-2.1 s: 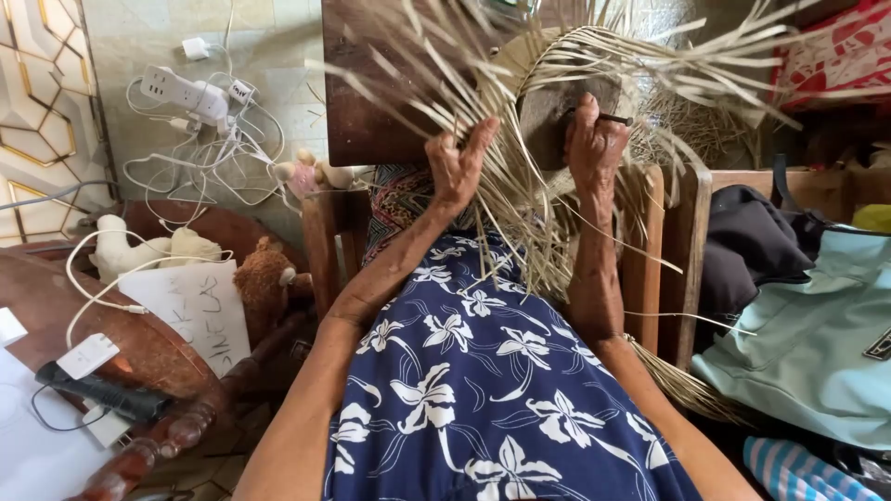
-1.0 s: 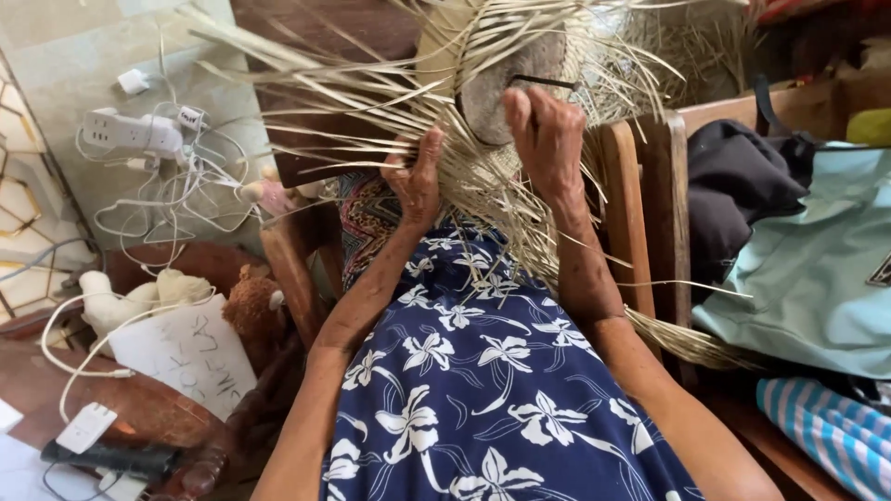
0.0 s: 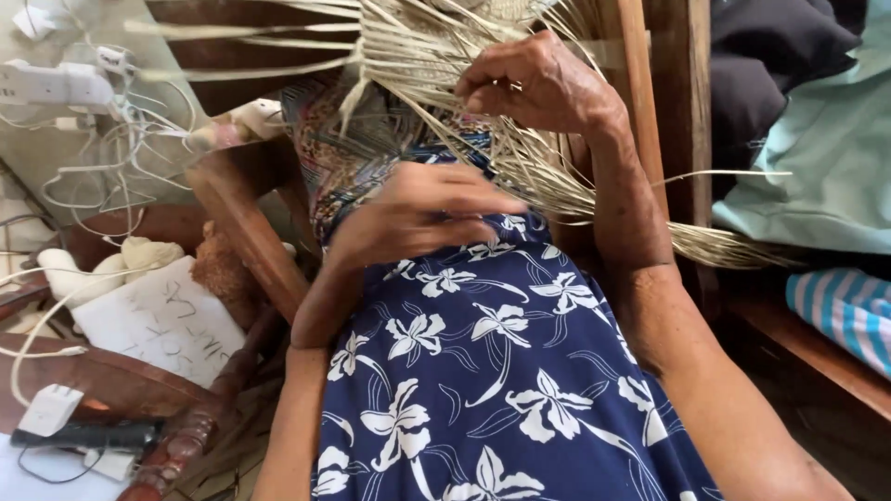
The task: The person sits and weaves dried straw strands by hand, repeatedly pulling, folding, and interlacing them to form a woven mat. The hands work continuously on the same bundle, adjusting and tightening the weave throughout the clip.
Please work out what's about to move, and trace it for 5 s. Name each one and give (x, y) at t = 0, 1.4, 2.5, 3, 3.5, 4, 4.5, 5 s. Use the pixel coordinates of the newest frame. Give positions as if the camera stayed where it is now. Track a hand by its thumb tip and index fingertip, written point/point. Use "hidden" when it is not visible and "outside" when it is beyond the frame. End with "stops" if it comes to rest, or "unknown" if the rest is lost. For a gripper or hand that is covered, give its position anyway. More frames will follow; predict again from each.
partly woven straw hat on a round wooden block: (445, 35) (420, 1) stops
single long straw strand: hidden (574, 225) (463, 256) (417, 263) (407, 226) (397, 193) (429, 128) (195, 108)
left hand: (426, 175)/(445, 171) (554, 212)/(539, 232) (426, 268)/(433, 262) (377, 268)/(382, 264) (310, 201)/(315, 212) (397, 206)/(403, 198) (300, 234)/(303, 239) (223, 253)/(229, 252)
right hand: (465, 100)/(466, 95) (528, 132)/(518, 124) (471, 250)/(450, 218) (457, 275)/(460, 268) outside (407, 187)/(408, 188) outside (459, 122)/(447, 113)

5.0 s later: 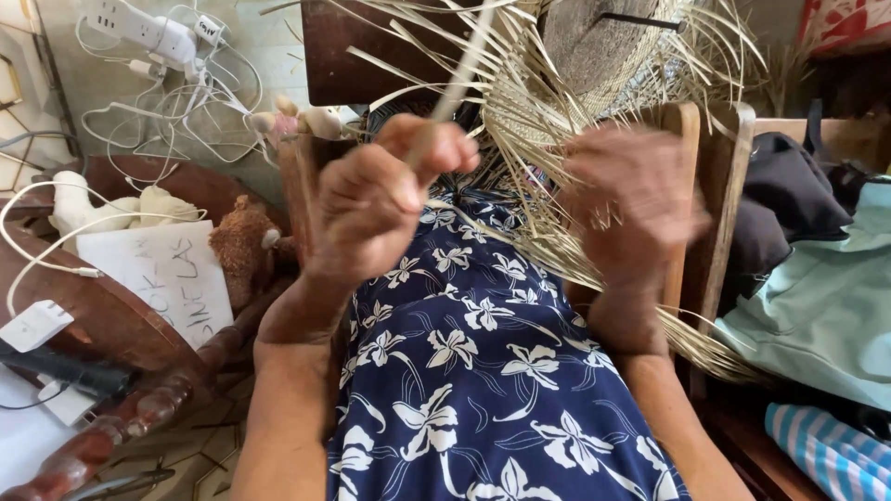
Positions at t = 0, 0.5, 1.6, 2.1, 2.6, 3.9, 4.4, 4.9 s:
partly woven straw hat on a round wooden block: (585, 67) (585, 67) (585, 67) (585, 67) (585, 67) (571, 62) (577, 61) (561, 75)
single long straw strand: (457, 86) (522, 122) hidden (648, 179) (648, 221) (469, 119) (462, 106) (487, 98)
left hand: (410, 203)/(417, 203) (472, 222)/(483, 220) (49, 160)/(132, 124) (436, 157)/(459, 156) (494, 212)/(504, 209) (475, 134)/(457, 115) (481, 110)/(473, 106) (468, 106)/(468, 118)
right hand: (591, 169)/(582, 159) (481, 212)/(477, 208) (832, 202)/(746, 208) outside (822, 257)/(820, 267) (485, 93)/(503, 92) (490, 83)/(505, 85) (539, 46)/(567, 65)

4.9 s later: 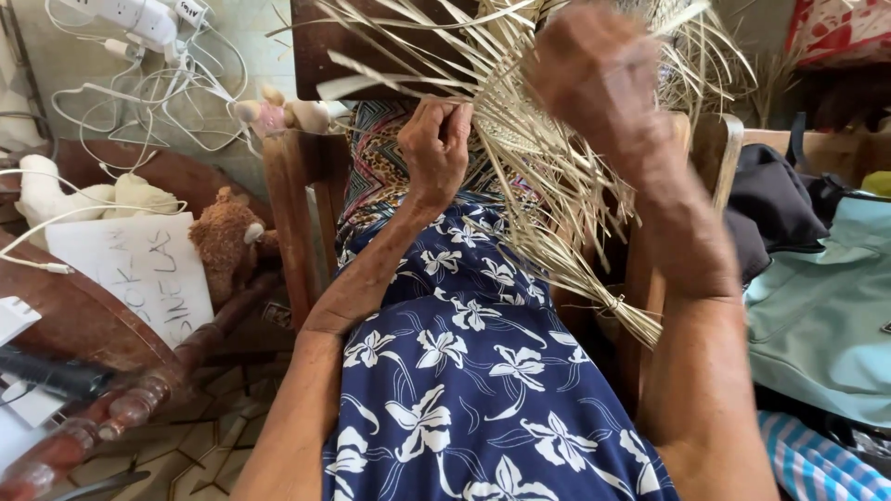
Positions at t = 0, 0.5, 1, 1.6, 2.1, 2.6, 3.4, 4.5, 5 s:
partly woven straw hat on a round wooden block: (557, 81) (568, 72) (558, 77) (563, 68) (579, 74) (579, 74) (579, 74) (553, 80) (558, 70)
single long straw strand: (480, 102) (471, 100) (472, 104) (453, 117) (473, 147) (434, 119) (453, 135) hidden hidden
left hand: (460, 108)/(460, 121) (459, 100)/(458, 114) (460, 108)/(462, 120) (457, 126)/(451, 124) (415, 164)/(416, 153) (181, 127)/(180, 117) (470, 165)/(470, 174) (455, 114)/(456, 126) (455, 114)/(454, 127)
right hand: (535, 51)/(564, 72) (564, 22)/(600, 15) outside/(594, 12) (546, 76)/(562, 74) (628, 104)/(628, 111) (667, 131)/(659, 147) (514, 148)/(519, 131) (535, 49)/(570, 34) (521, 74)/(522, 70)

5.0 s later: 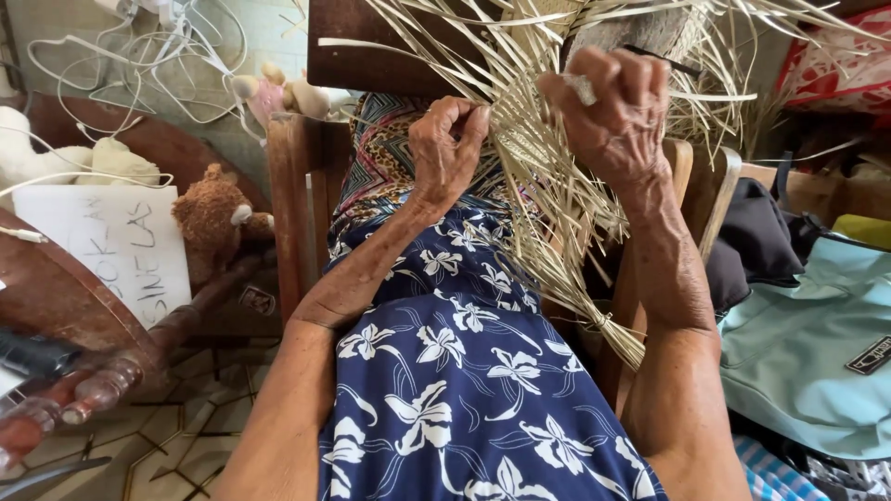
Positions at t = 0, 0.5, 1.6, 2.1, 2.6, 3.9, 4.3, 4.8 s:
partly woven straw hat on a round wooden block: (585, 77) (589, 65) (621, 65) (623, 62) (621, 62) (618, 56) (605, 60) (605, 61)
left hand: (479, 109)/(476, 122) (478, 108)/(478, 117) (490, 108)/(490, 110) (496, 113)/(492, 112) (490, 106)/(496, 101) (502, 98)/(501, 89) (498, 95)/(504, 95) (493, 93)/(497, 89)
right hand: (549, 76)/(553, 72) (490, 91)/(483, 105) (494, 100)/(493, 102) (498, 80)/(497, 92) (498, 96)/(499, 105) (513, 53)/(508, 68) (508, 57)/(521, 74) (510, 77)/(524, 64)

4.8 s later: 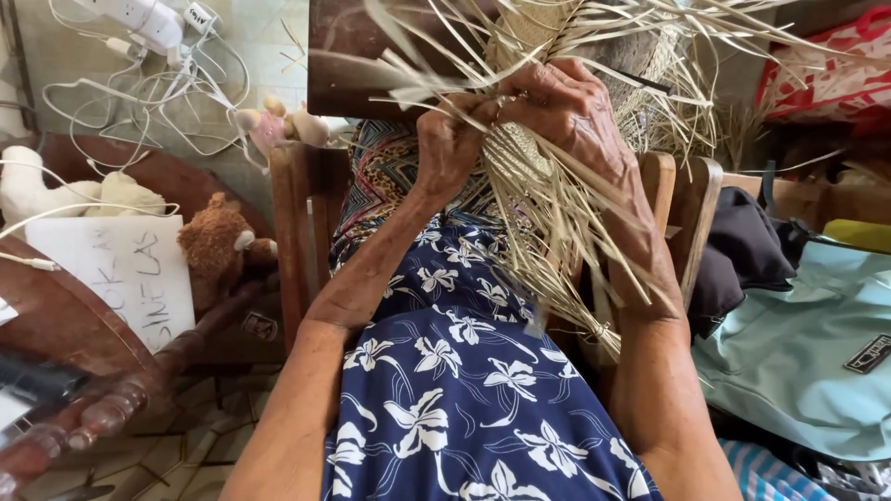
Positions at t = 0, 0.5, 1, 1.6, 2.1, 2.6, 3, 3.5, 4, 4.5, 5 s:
partly woven straw hat on a round wooden block: (579, 84) (583, 84) (587, 84) (583, 85) (585, 85) (597, 81) (602, 84) (591, 87) stops
left hand: (478, 116)/(481, 112) (492, 107)/(499, 113) (483, 99)/(491, 83) (511, 103)/(510, 93) (504, 93)/(504, 98) (479, 92)/(499, 84) (513, 89)/(522, 94) (525, 83)/(522, 74) (501, 75)/(522, 70) (522, 66)/(528, 80) (535, 67)/(537, 72)
right hand: (492, 101)/(504, 89) (500, 82)/(504, 88) (513, 58)/(513, 71) (514, 54)/(522, 66) (522, 72)/(525, 77) (530, 68)/(535, 73) (540, 46)/(539, 53) (547, 47)/(520, 53) (544, 40)/(546, 51) (550, 12)/(547, 20) (548, 42)/(549, 50)

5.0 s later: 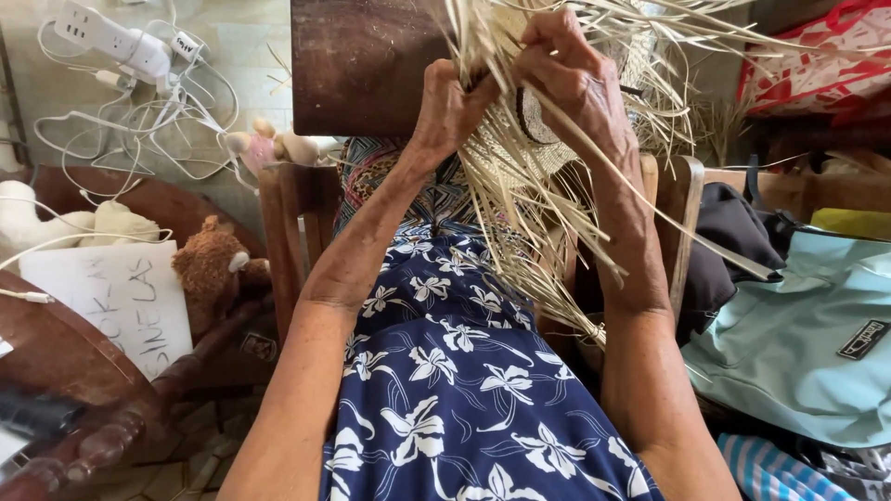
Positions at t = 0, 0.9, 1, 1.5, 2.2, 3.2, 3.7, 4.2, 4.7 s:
partly woven straw hat on a round wooden block: (562, 86) (566, 86) (566, 84) (562, 87) (568, 95) (571, 101) (568, 94) (555, 81) (543, 91)
left hand: (504, 76)/(507, 81) (501, 69)/(496, 70) (494, 66)/(492, 78) (500, 73)/(492, 69) (503, 75)/(480, 66) (511, 66)/(503, 80) (497, 72)/(485, 64) (481, 106)/(471, 104) (462, 156)/(457, 153)
right hand: (515, 52)/(516, 60) (544, 53)/(549, 59) (549, 47)/(553, 55) (528, 99)/(535, 105) (559, 133)/(563, 146) (708, 253)/(712, 266) (623, 264)/(624, 270) (528, 122)/(512, 139) (456, 134)/(459, 136)

